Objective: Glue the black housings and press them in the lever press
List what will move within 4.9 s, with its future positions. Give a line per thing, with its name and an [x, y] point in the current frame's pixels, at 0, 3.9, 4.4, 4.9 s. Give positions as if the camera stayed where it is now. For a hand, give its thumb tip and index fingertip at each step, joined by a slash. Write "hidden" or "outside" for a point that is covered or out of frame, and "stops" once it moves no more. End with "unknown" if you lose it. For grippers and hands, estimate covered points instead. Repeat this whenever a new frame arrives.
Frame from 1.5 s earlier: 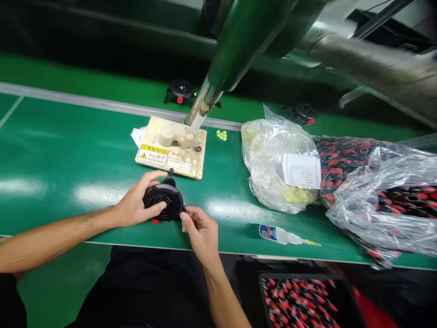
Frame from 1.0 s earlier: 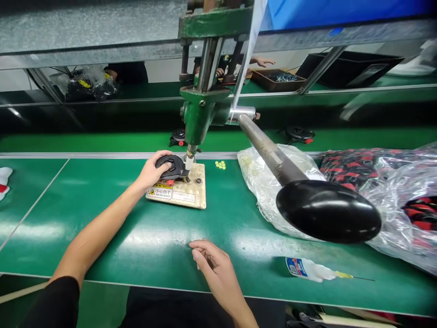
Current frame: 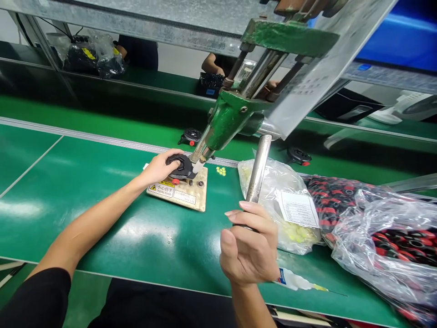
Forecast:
press lever with black knob: [253, 200] [349, 202] stops
clear plastic bag with white label: [295, 210] [295, 210] [299, 202] [253, 193]
bunch of small yellow discs: [299, 233] [299, 233] [299, 233] [277, 226]
left hand: [178, 162]/[184, 153] [204, 242]/[203, 252] [279, 195]/[268, 199] [251, 210]/[240, 213]

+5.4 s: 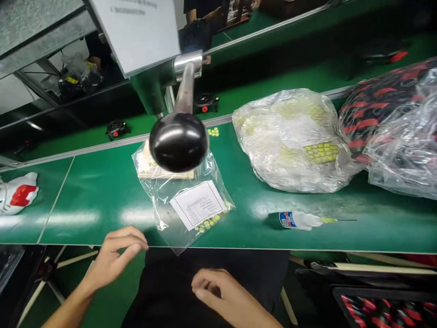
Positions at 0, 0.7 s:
clear plastic bag with white label: [188, 200] [167, 215]
left hand: [142, 241]/[151, 247] [104, 192]/[102, 195]
right hand: [197, 289]/[194, 294] [213, 231]/[212, 226]

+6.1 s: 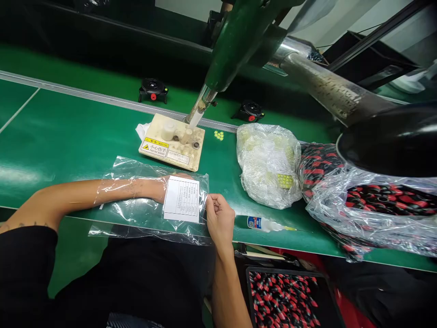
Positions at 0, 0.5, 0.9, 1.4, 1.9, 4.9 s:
clear plastic bag with white label: [160, 200] [161, 201] [165, 201] [179, 208] [192, 215] hidden
right hand: [207, 195]/[204, 202] [211, 194]/[208, 201] [217, 194]/[216, 203] [227, 196]/[228, 204] [246, 199]/[248, 208] unknown

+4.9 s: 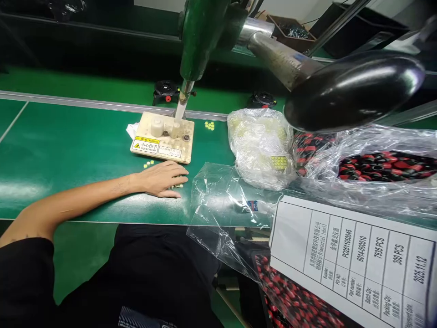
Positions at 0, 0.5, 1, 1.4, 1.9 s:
clear plastic bag with white label: hidden hidden [146, 251] [90, 234] [44, 277]
left hand: [180, 198]/[187, 183] [215, 206]/[223, 157] [96, 215]/[98, 216] [34, 247]/[60, 212] [16, 279]/[30, 260]

